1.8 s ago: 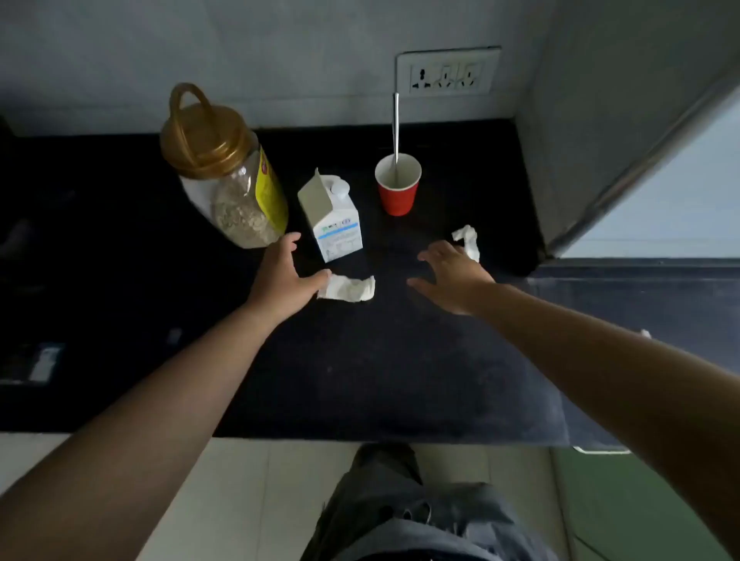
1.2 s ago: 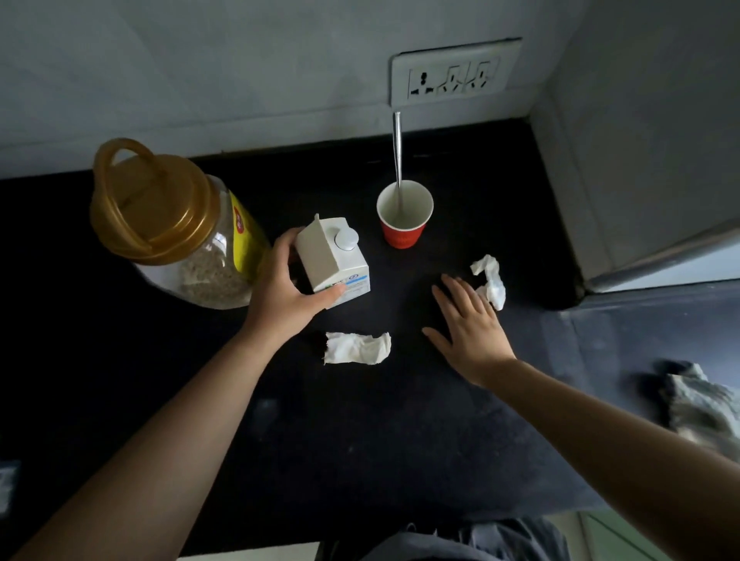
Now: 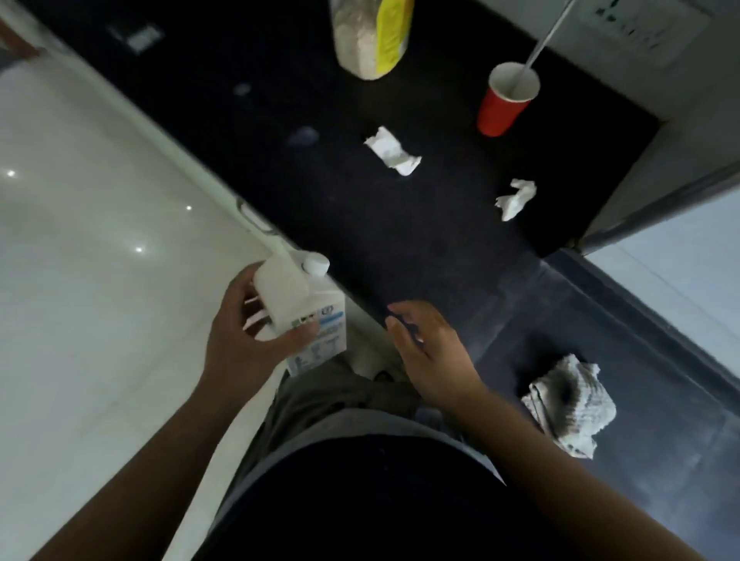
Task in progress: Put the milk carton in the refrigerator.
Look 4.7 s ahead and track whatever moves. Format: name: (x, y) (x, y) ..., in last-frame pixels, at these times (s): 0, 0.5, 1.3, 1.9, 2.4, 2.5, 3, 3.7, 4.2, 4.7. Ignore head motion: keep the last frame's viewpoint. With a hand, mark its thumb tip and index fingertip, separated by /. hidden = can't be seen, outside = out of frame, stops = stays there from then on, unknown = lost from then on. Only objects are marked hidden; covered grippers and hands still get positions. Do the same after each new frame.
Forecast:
white and blue milk carton: (303, 310) outside outside outside outside outside hidden hidden hidden outside
left hand: (315, 334)/(273, 267) (9, 470)/outside outside outside outside outside unknown
right hand: (390, 318)/(386, 306) (124, 388)/(153, 371) outside outside outside outside unknown

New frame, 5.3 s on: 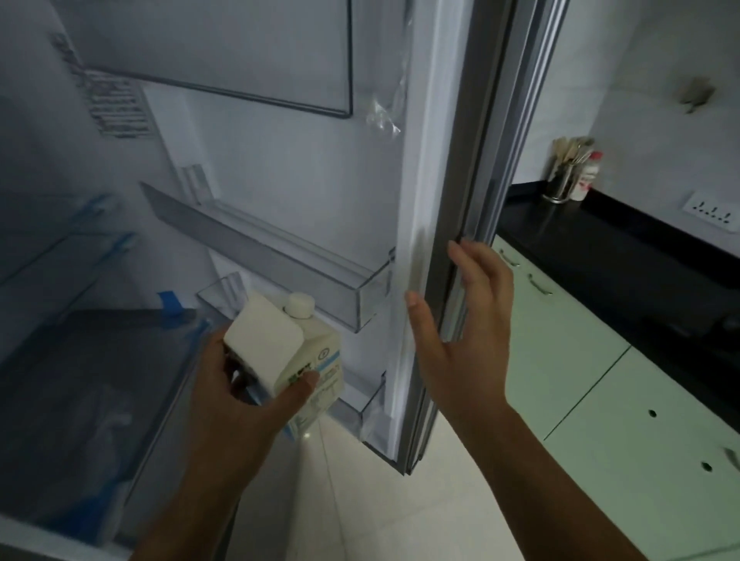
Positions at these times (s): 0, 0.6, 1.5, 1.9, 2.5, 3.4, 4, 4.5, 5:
white and blue milk carton: (288, 361) (287, 301) (154, 213) outside outside outside hidden hidden hidden
dark grey refrigerator door: (347, 208) (349, 169) (358, 153) (358, 153) (358, 153) (358, 153) (358, 153) (358, 153) (346, 177)
left hand: (324, 386)/(269, 335) (302, 329)/(262, 284) (185, 249)/(137, 217) (23, 257)/outside outside outside (223, 191)/(215, 167) (305, 183)/(301, 178) (360, 214)/(341, 196)
right hand: (414, 289)/(450, 243) (384, 241)/(381, 230) (277, 181)/(280, 168) (71, 252)/(32, 214) outside outside (295, 163)/(302, 150) (399, 185)/(398, 183) (418, 223)/(410, 199)

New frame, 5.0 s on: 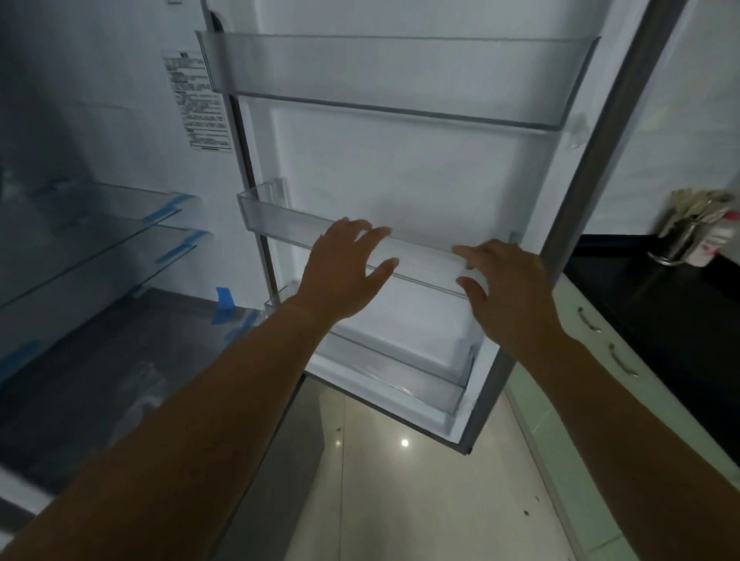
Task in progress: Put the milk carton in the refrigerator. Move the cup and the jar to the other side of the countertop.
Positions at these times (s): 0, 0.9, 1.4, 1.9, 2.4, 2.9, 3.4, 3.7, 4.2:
dark grey refrigerator door: (405, 208) (416, 266) (346, 303) (212, 251) (96, 219) (82, 258) (181, 396) (181, 396) hidden
left hand: (395, 257)/(383, 233) (385, 364)/(351, 317) (395, 463)/(324, 414) (167, 483)/outside outside outside outside outside unknown
right hand: (460, 277)/(457, 249) (541, 371)/(558, 343) (481, 400)/(475, 338) (218, 437)/(202, 337) (44, 395)/(10, 309) (27, 379)/outside (243, 526)/(218, 550) outside unknown

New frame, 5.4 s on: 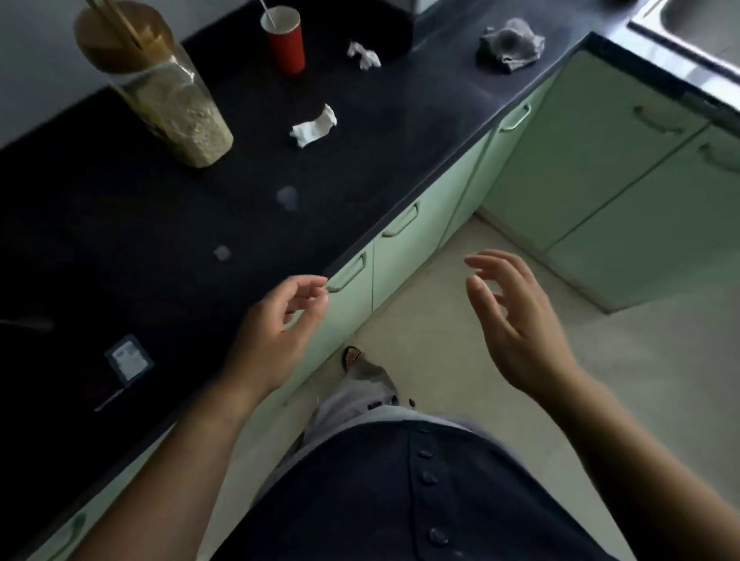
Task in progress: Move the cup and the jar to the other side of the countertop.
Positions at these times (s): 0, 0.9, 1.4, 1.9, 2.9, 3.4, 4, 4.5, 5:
red paper cup: (284, 41) (284, 41) (284, 41) (276, 38) (281, 22) (305, 34) (396, 82) (502, 285) outside
oat jar with gold lid: (156, 87) (156, 87) (156, 87) (156, 87) (167, 88) (180, 91) (273, 116) (454, 411) outside
long metal spoon: (267, 14) (267, 14) (267, 14) (254, 18) outside (296, 6) (355, 41) (427, 248) outside
left hand: (327, 297)/(334, 282) (279, 89)/(270, 85) (285, 108)/(267, 104) (282, 104)/(266, 102) outside outside outside/(248, 24) (464, 354)/(452, 374) outside
right hand: (476, 276)/(463, 258) (294, 16)/outside (260, 42)/outside (271, 49)/(272, 14) (267, 43)/outside (279, 52)/outside (384, 115)/(387, 45) (527, 333)/(501, 268) outside

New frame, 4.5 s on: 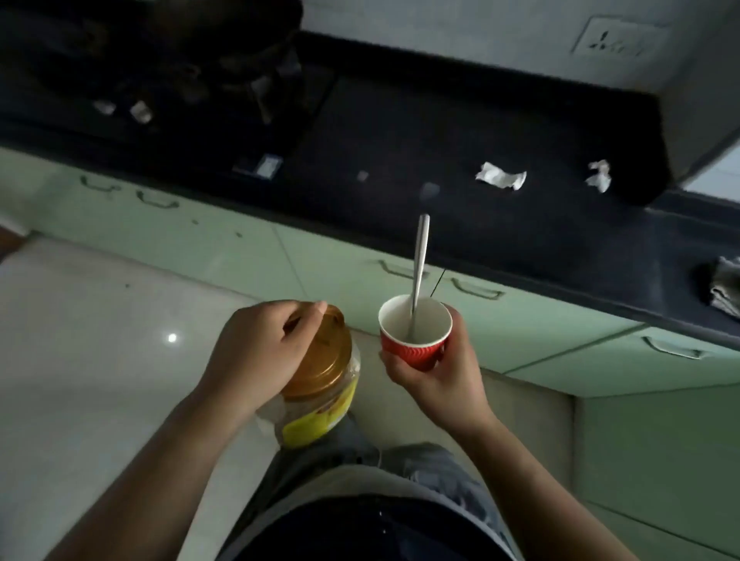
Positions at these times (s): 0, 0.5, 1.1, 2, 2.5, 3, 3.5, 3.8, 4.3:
red paper cup: (414, 331) (80, 375) outside outside outside outside outside outside outside
oat jar with gold lid: (316, 376) (106, 413) outside outside outside outside outside outside outside
long metal spoon: (419, 272) (116, 318) outside outside outside outside outside outside outside
left hand: (326, 294)/(320, 315) (20, 375)/(36, 412) outside outside outside outside outside outside outside
right hand: (380, 359)/(416, 308) (123, 408)/(141, 339) outside outside outside outside outside outside outside

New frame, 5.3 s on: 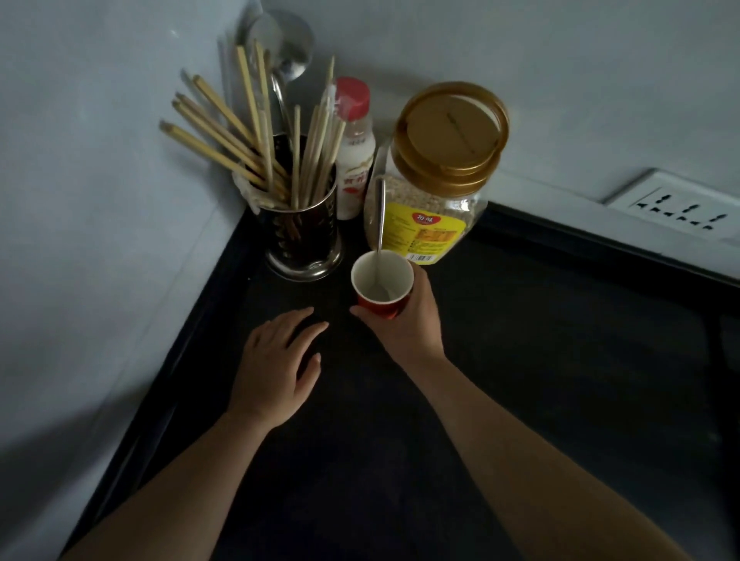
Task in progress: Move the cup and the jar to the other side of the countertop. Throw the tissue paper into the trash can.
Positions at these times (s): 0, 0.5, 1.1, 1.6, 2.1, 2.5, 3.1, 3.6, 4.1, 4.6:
long metal spoon: (380, 229) (399, 232) (380, 234) (382, 157) (317, 122) hidden hidden hidden hidden hidden
left hand: (316, 355)/(320, 325) (316, 355)/(320, 325) (316, 355)/(320, 324) (313, 354)/(315, 317) (307, 361)/(312, 319) (304, 365)/(309, 327) (377, 452)/(382, 419) outside unknown
right hand: (351, 311)/(393, 261) (380, 261)/(396, 238) (372, 243)/(374, 239) (374, 139)/(374, 132) (309, 110)/(311, 107) (328, 198)/(364, 163) (490, 548)/(497, 508) outside unknown

